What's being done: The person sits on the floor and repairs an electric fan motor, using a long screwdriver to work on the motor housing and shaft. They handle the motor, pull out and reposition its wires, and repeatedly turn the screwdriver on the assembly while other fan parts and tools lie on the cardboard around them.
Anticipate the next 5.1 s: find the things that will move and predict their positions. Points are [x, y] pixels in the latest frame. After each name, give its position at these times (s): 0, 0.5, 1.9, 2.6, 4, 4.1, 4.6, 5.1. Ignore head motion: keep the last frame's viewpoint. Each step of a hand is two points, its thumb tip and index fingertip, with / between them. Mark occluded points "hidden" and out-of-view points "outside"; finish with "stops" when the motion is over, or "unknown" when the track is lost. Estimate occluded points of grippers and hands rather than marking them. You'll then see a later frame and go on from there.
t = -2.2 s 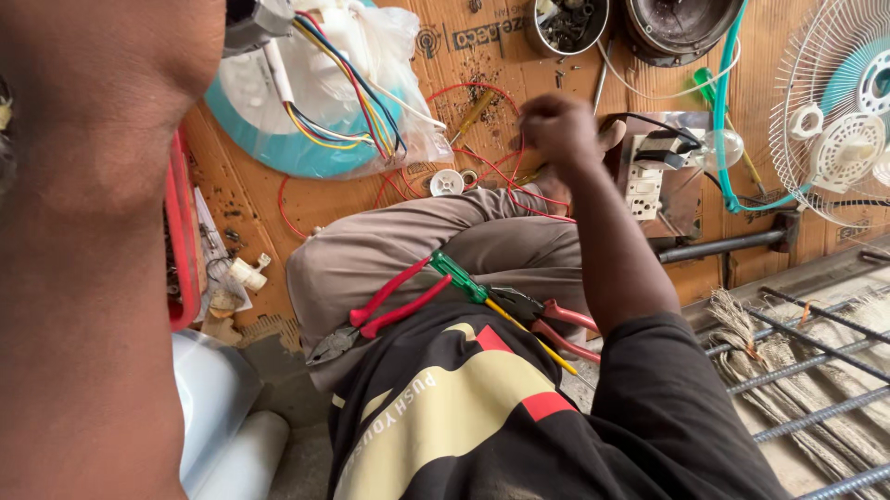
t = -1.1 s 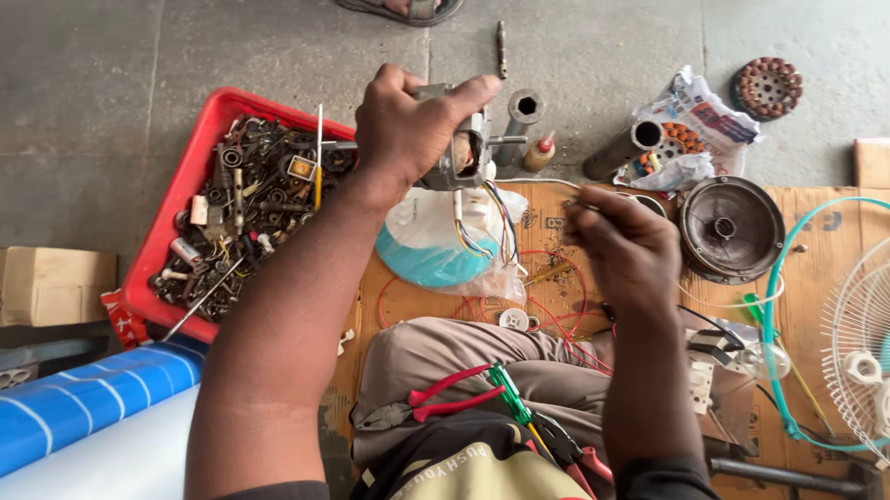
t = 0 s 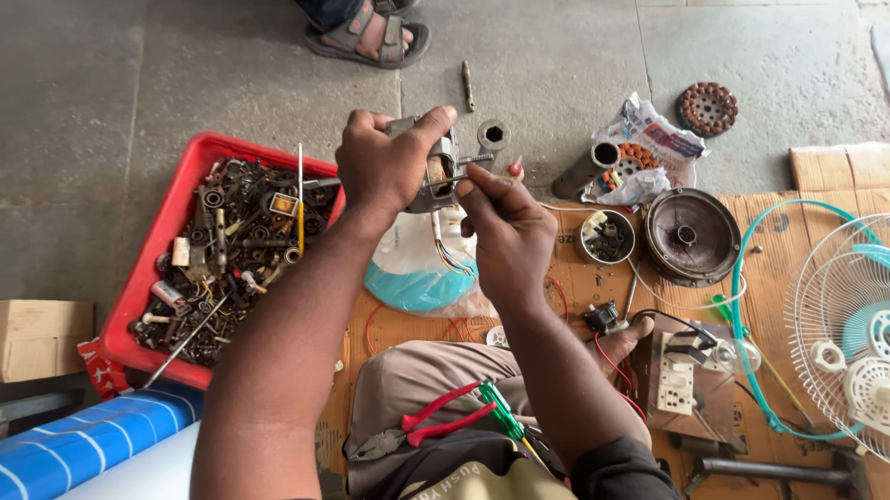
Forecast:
grey metal fan motor with wires: [428, 164] [424, 167] [376, 184] [404, 156] [430, 165] [429, 167] [459, 164] [447, 167]
left hand: [448, 117]/[394, 135] [449, 119]/[391, 135] [390, 156]/[374, 156] [396, 139]/[403, 145] [442, 162]/[427, 148] [437, 163]/[422, 149] [476, 142]/[467, 129] [467, 147]/[458, 134]
right hand: [466, 185]/[469, 169] [451, 189]/[450, 180] [636, 267]/[637, 268] [574, 246]/[575, 245] [481, 188]/[483, 179] [480, 184]/[482, 176] [492, 182]/[484, 169] [477, 167]/[466, 174]

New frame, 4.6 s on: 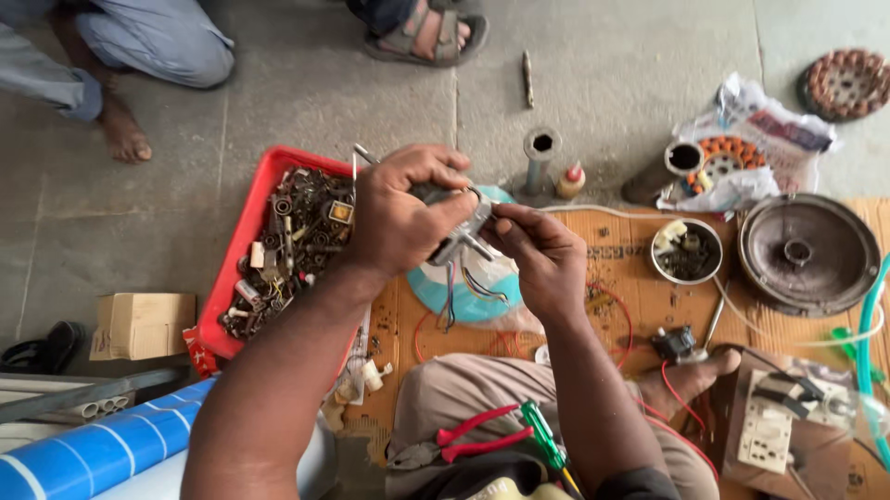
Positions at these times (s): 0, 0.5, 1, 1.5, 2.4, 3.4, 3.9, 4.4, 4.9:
grey metal fan motor with wires: [448, 219] [435, 223] [424, 228] [402, 235] [399, 238] [415, 217] [432, 214] stops
long yellow screwdriver with green handle: [570, 479] [570, 479] [570, 479] [570, 479] [570, 479] outside [677, 492] [845, 320] [767, 303]
left hand: [468, 194]/[457, 181] [457, 200]/[446, 187] [449, 204]/[440, 192] [432, 214]/[419, 200] [425, 215]/[416, 201] [447, 190]/[428, 176] [480, 250]/[429, 179] [487, 229]/[431, 180] [480, 214]/[430, 178]
right hand: [504, 225]/[496, 208] [489, 205]/[479, 212] [486, 199]/[475, 208] [466, 217]/[466, 211] [460, 225]/[462, 216] [511, 478]/[523, 464] [745, 421]/[742, 392] outside outside

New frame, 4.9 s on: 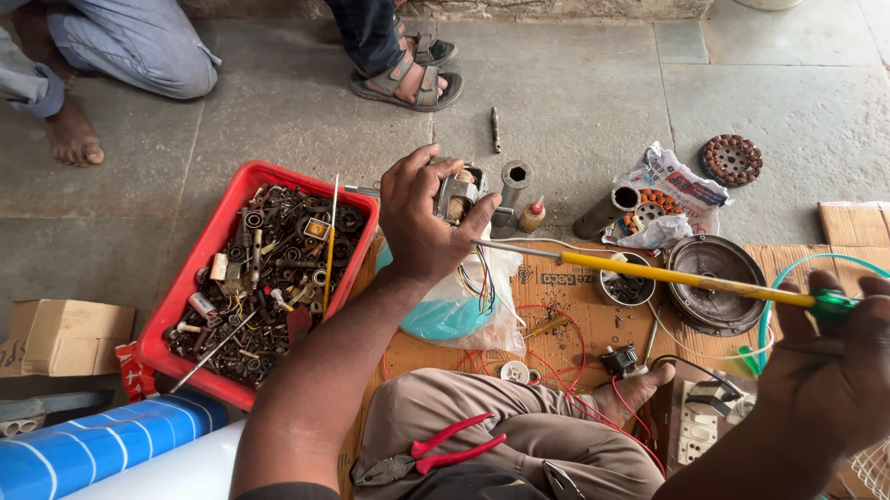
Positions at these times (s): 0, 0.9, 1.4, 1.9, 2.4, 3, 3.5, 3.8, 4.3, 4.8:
grey metal fan motor with wires: [456, 197] [452, 189] [453, 189] [452, 189] [450, 188] [449, 186] [450, 187] [453, 188] [440, 196] [410, 201]
long yellow screwdriver with green handle: [702, 282] [664, 262] [668, 251] [659, 236] [646, 238] [634, 240] [636, 235] [625, 227] [655, 224] [729, 256]
left hand: [493, 199]/[457, 165] [489, 194]/[452, 159] [490, 194]/[453, 158] [489, 192]/[451, 161] [486, 189]/[450, 158] [487, 188]/[449, 156] [487, 188]/[450, 156] [489, 188]/[452, 157] [482, 198]/[435, 167] [434, 216]/[403, 188]
right hand: [875, 319]/[864, 305] [836, 294]/[825, 284] [841, 272]/[829, 261] [790, 265]/[788, 249] [721, 255]/[740, 229] [715, 222]/[711, 219] [676, 254]/[696, 231] [692, 235]/[694, 213] [637, 258]/[669, 223] [608, 264]/[619, 235]

